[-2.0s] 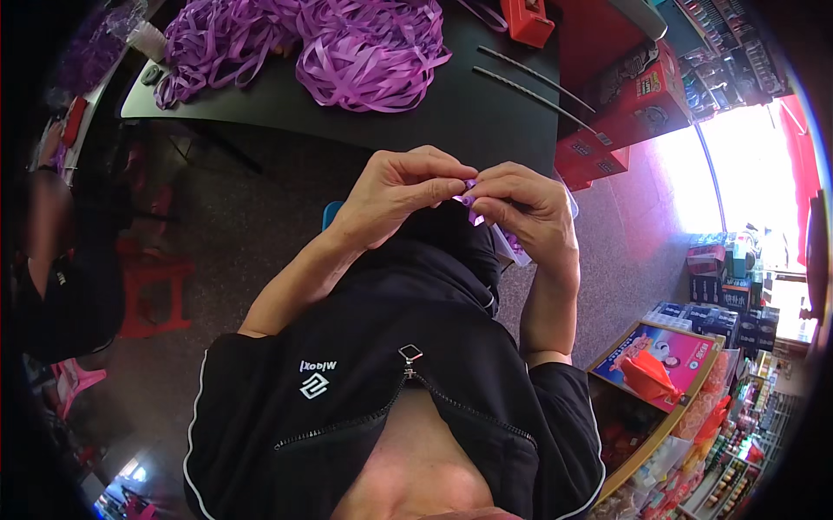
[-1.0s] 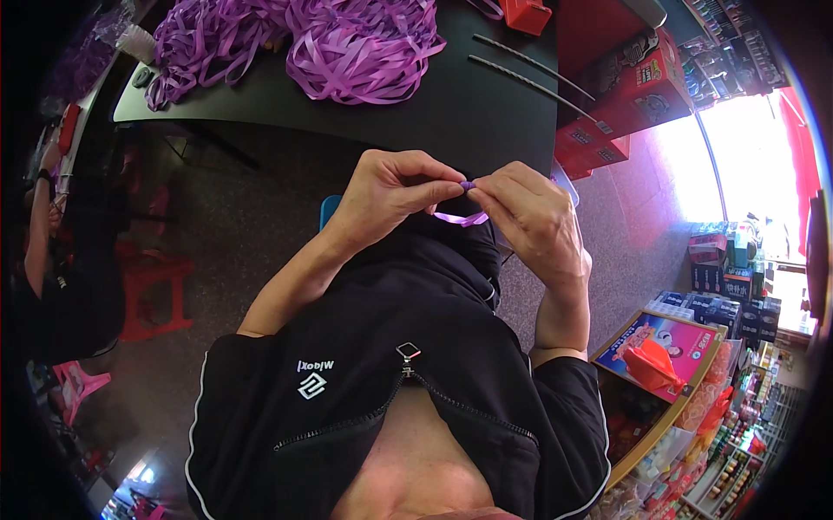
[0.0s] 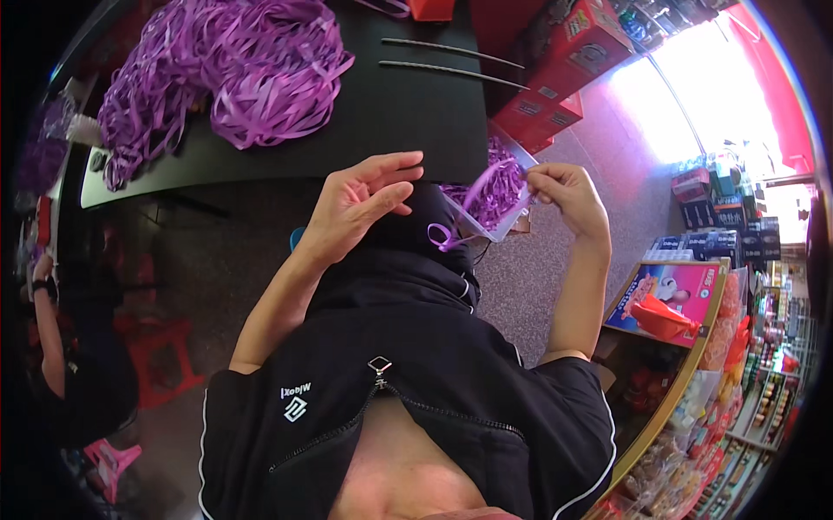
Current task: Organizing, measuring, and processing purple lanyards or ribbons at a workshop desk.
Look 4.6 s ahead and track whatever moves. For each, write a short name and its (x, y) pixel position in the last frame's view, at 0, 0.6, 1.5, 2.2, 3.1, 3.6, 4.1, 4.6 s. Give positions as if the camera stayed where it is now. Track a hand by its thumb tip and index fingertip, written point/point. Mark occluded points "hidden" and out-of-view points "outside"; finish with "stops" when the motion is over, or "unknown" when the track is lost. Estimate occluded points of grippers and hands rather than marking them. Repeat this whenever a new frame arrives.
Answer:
purple ribbon lanyard: (471, 201) (513, 81) (488, 89) (484, 94) (470, 111) (478, 135) (504, 149) (521, 137)
left hand: (408, 185)/(419, 157) (450, 111)/(458, 104) (498, 61)/(498, 55) (493, 60)/(496, 55) (490, 61)/(494, 56) (496, 64)/(493, 59) stops
right hand: (534, 176)/(525, 177) (524, 75)/(517, 73) (504, 88)/(502, 76) (473, 127)/(472, 122) (455, 162)/(455, 158) (460, 224)/(461, 217) (504, 261)/(506, 242) (543, 226)/(544, 188)

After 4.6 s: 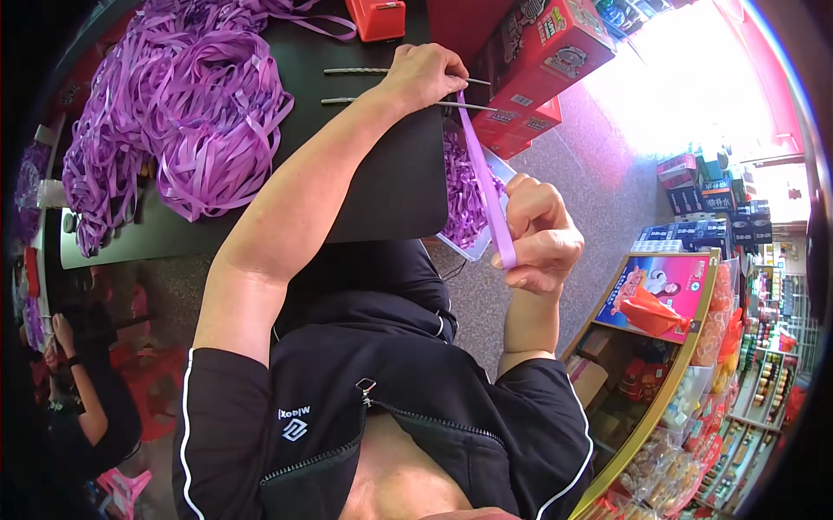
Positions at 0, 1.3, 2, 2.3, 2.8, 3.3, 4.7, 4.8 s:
purple ribbon lanyard: (483, 175) (463, 49) (454, 108) (457, 136) (475, 130) (468, 135) (472, 115) (469, 110)
left hand: (462, 84)/(459, 75) (443, 81)/(452, 60) stops
right hand: (500, 301)/(501, 258) outside (445, 158)/(444, 156) (462, 215)/(457, 202) (498, 192)/(494, 173) (474, 213)/(474, 201) (496, 155)/(501, 144) (501, 134)/(507, 125)

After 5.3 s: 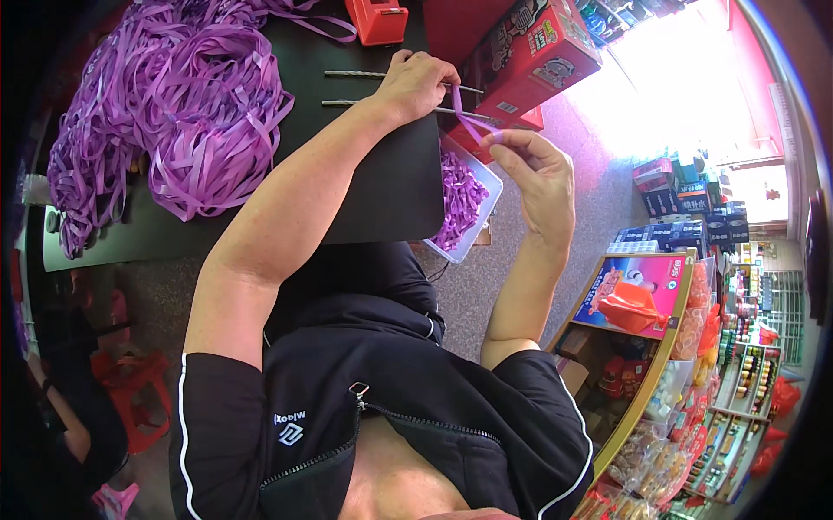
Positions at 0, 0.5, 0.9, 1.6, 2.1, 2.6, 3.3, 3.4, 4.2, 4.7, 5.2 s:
purple ribbon lanyard: (463, 117) (468, 127) (466, 106) (456, 86) (453, 102) (450, 108) (456, 105) stops
left hand: (439, 85)/(453, 83) (439, 85)/(453, 83) (439, 86)/(455, 82) (435, 86)/(453, 66) (436, 87)/(449, 82) (436, 84)/(449, 80) (440, 66)/(451, 53) (444, 84)/(450, 74) (431, 53)/(445, 79) (428, 51)/(455, 74) (437, 49)/(460, 74)
right hand: (491, 150)/(493, 139) (487, 170)/(508, 143) (514, 102)/(523, 79) (482, 36)/(468, 32) (460, 79)/(454, 68) (463, 142)/(468, 125) (472, 125)/(465, 113) (470, 127)/(463, 116) (502, 115)/(501, 97) outside/(394, 5) outside/(410, 3)

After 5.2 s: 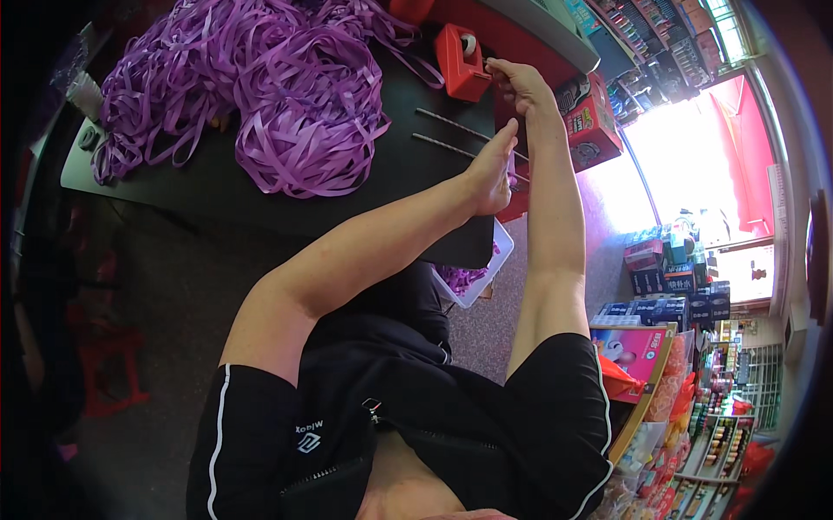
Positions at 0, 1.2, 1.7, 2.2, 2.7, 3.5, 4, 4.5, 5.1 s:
left hand: (513, 119)/(514, 140) (515, 119)/(533, 134) (507, 113)/(534, 133) (518, 133)/(521, 138) (527, 149)/(522, 147) (520, 147)/(516, 147) (514, 136)/(517, 139) stops
right hand: (489, 59)/(489, 70) (486, 78)/(484, 88) (483, 82)/(478, 90) (550, 140)/(535, 150) (541, 148)/(529, 157) (550, 159)/(536, 150) (522, 156)/(514, 156) (506, 157)/(506, 160) (502, 161)/(513, 166)

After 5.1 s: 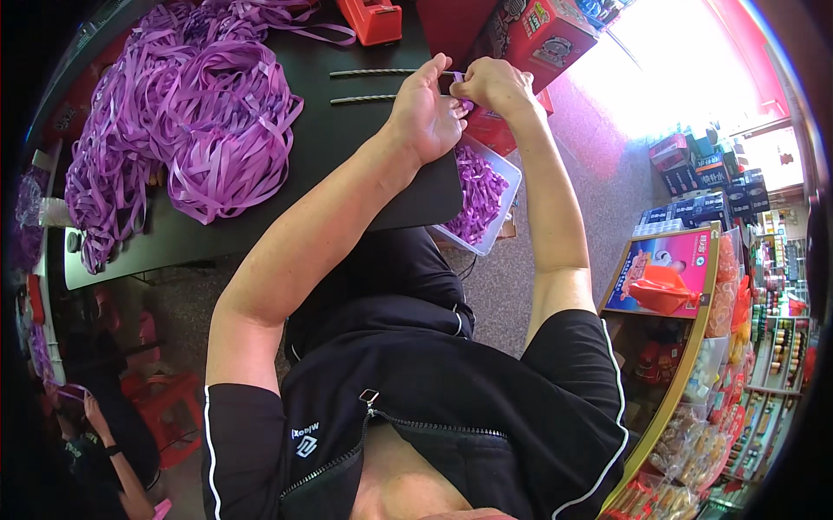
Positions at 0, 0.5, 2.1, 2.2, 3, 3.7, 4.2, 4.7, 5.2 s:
right hand: (457, 90)/(474, 91) (476, 100)/(463, 98) (482, 88)/(474, 91) (482, 88)/(474, 91) (454, 91)/(442, 89) (469, 72)/(459, 66) (461, 85)/(479, 87) (467, 86)/(476, 85) (476, 84)/(479, 87)

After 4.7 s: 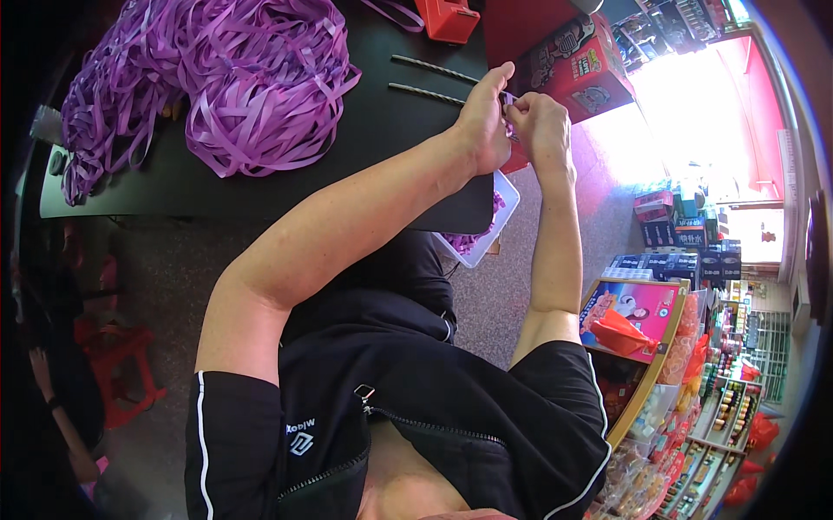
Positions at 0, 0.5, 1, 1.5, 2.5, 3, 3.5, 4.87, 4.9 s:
purple ribbon lanyard: (508, 110) (509, 111) (507, 109) (508, 112) (503, 119) (503, 116) (508, 124) (527, 136) (532, 137)
left hand: (512, 63)/(511, 80) (509, 63)/(507, 79) (508, 64)/(507, 82) (519, 87)/(512, 98) (477, 119)/(486, 106) stops
right hand: (512, 108)/(519, 109) (519, 109)/(520, 112) (518, 106)/(516, 116) (522, 96)/(513, 106) (524, 117)/(513, 130) (510, 127)/(504, 139) (508, 100)/(499, 99) (536, 117)/(528, 110) (540, 121)/(533, 114)

